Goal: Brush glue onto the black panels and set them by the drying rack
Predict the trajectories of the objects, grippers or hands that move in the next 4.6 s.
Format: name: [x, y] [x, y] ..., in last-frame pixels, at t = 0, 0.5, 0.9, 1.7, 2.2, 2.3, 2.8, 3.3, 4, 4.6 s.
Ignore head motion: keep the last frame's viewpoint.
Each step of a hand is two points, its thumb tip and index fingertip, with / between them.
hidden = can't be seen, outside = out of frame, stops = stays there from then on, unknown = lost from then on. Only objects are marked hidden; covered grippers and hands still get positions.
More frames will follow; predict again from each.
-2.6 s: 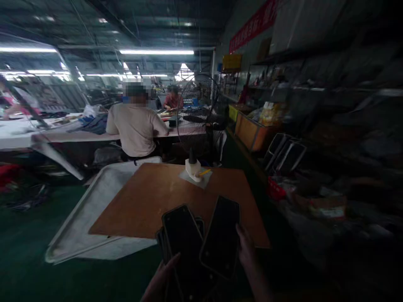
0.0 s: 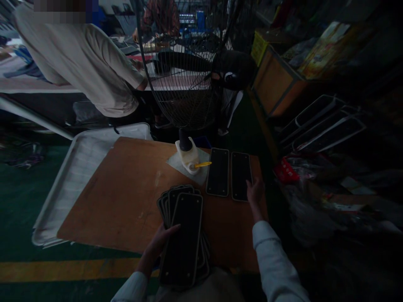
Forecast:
stack of black panels: [181, 237] [175, 227] [180, 231] [183, 239] [181, 241] [180, 242] [176, 241] [152, 227] [135, 224] [115, 220]
black panel: [183, 239] [193, 230] [238, 244] [252, 241] stops
black panel: hidden hidden [187, 226] [193, 233] [216, 241] [220, 242] [223, 235] stops
black panel: hidden hidden hidden hidden [185, 241] [183, 244] [181, 242] [183, 232] [192, 226] [192, 226]
black panel: hidden hidden hidden hidden hidden hidden hidden [160, 223] [150, 225] [161, 220]
left hand: [180, 223]/[179, 219] [176, 218]/[180, 218] [175, 220]/[178, 218] [183, 228]/[181, 223] [181, 230]/[180, 224] [178, 230]/[177, 224] [174, 229]/[172, 224] [153, 227]/[157, 223] [134, 224]/[142, 218] [111, 221]/[115, 214]
right hand: [238, 186]/[240, 184] [198, 224]/[204, 230] [244, 240]/[245, 240] [229, 234]/[232, 231] unknown

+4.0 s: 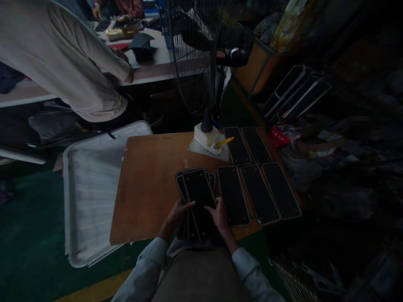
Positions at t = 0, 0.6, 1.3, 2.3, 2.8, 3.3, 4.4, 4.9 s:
stack of black panels: [194, 204] [172, 208] [172, 211] [150, 208] [146, 209] [141, 210] [126, 207] [91, 211]
black panel: [201, 204] [206, 199] [209, 196] stops
black panel: hidden [175, 209] [175, 212] [170, 208] [171, 209] [169, 209] [187, 199] [189, 196]
black panel: hidden hidden hidden hidden hidden hidden [131, 208] [140, 204]
left hand: [196, 203]/[195, 199] [171, 209]/[168, 204] [169, 212]/[168, 208] [147, 206]/[152, 202] [144, 206]/[149, 203] [139, 208]/[144, 204] [120, 209]/[124, 204] [91, 212]/[93, 206]
right hand: [206, 205]/[214, 201] [213, 201]/[214, 199] [185, 216]/[190, 208] [170, 204]/[176, 207] [173, 203]/[177, 205] [172, 202]/[175, 201] [161, 204]/[161, 198] [151, 209]/[146, 202]

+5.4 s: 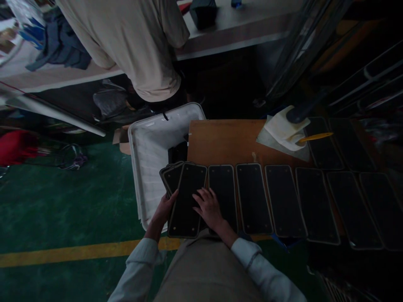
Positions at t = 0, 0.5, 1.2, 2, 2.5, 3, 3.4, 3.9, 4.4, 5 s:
stack of black panels: [176, 189] [151, 187] [136, 184] [180, 177] [220, 160] [221, 147] [219, 141] [218, 140] [191, 130] [195, 141]
black panel: [188, 200] [188, 196] [192, 200] [198, 184] stops
black panel: hidden [156, 187] [139, 183] [183, 177] [226, 164] [252, 142] [251, 142] [254, 140] stops
black panel: hidden hidden hidden hidden hidden [223, 147] [222, 141] stops
black panel: hidden hidden hidden hidden hidden hidden hidden hidden [191, 123] [201, 139]
left hand: [180, 192]/[180, 191] [152, 192]/[151, 191] [129, 184]/[128, 183] [168, 166]/[169, 166] [216, 145]/[217, 147] [217, 132]/[216, 134] [218, 131]/[214, 132] [216, 127]/[215, 131] [189, 121]/[187, 123] [195, 131]/[193, 132]
right hand: [195, 208]/[192, 195] [201, 201]/[197, 197] [198, 201]/[195, 191] [213, 185]/[209, 185] [233, 162]/[232, 161] [264, 137]/[259, 144] [262, 141]/[263, 140] [229, 145]/[235, 136] [233, 138]/[231, 140] [235, 140]/[235, 135]

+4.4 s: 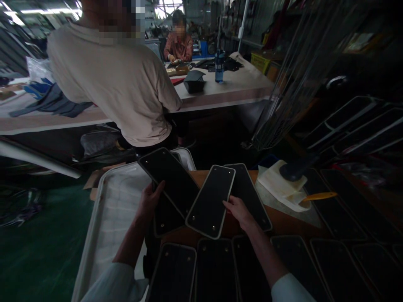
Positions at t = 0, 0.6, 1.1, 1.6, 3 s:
stack of black panels: [169, 191] [175, 202] [168, 199] [202, 243] outside
black panel: [170, 182] [182, 200] [175, 196] [206, 247] outside
yellow-handled glue brush: [319, 196] [319, 196] [319, 196] [319, 196] [320, 207]
left hand: [166, 182]/[166, 181] [174, 190]/[173, 188] [165, 188]/[165, 183] [198, 225]/[195, 213] outside
right hand: [222, 201]/[221, 202] [226, 199]/[225, 192] [212, 208]/[209, 200] [219, 259]/[224, 231] [342, 218]/[330, 212]

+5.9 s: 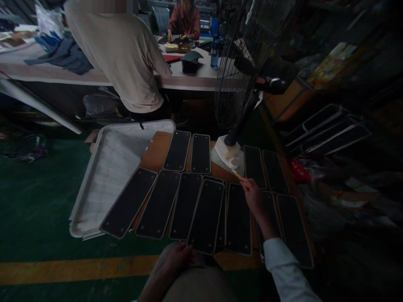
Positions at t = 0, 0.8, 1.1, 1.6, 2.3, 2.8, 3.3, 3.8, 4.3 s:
yellow-handled glue brush: [242, 179] [221, 206] [222, 207] [225, 195] [213, 251] [215, 201] [210, 228] [209, 204] [199, 247]
right hand: [241, 183]/[238, 179] [223, 212]/[219, 206] [224, 214]/[220, 208] [226, 201]/[222, 196] [215, 261]/[210, 255] [217, 207]/[214, 202] [211, 237]/[207, 231] [211, 210]/[208, 205] [200, 254]/[195, 250]

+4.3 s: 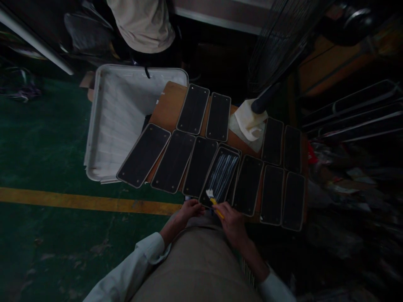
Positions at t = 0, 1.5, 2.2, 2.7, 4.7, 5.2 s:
black panel: [220, 177] [221, 178] [229, 172] [328, 252] hidden hidden
yellow-handled glue brush: [215, 206] [247, 206] [278, 212] [276, 298] hidden [265, 246]
left hand: [204, 203]/[202, 207] [208, 202]/[204, 200] [211, 183]/[211, 174] [310, 264]/[302, 238] unknown
right hand: [216, 212]/[211, 207] [251, 216]/[248, 209] [278, 223]/[277, 215] outside/[273, 298] unknown

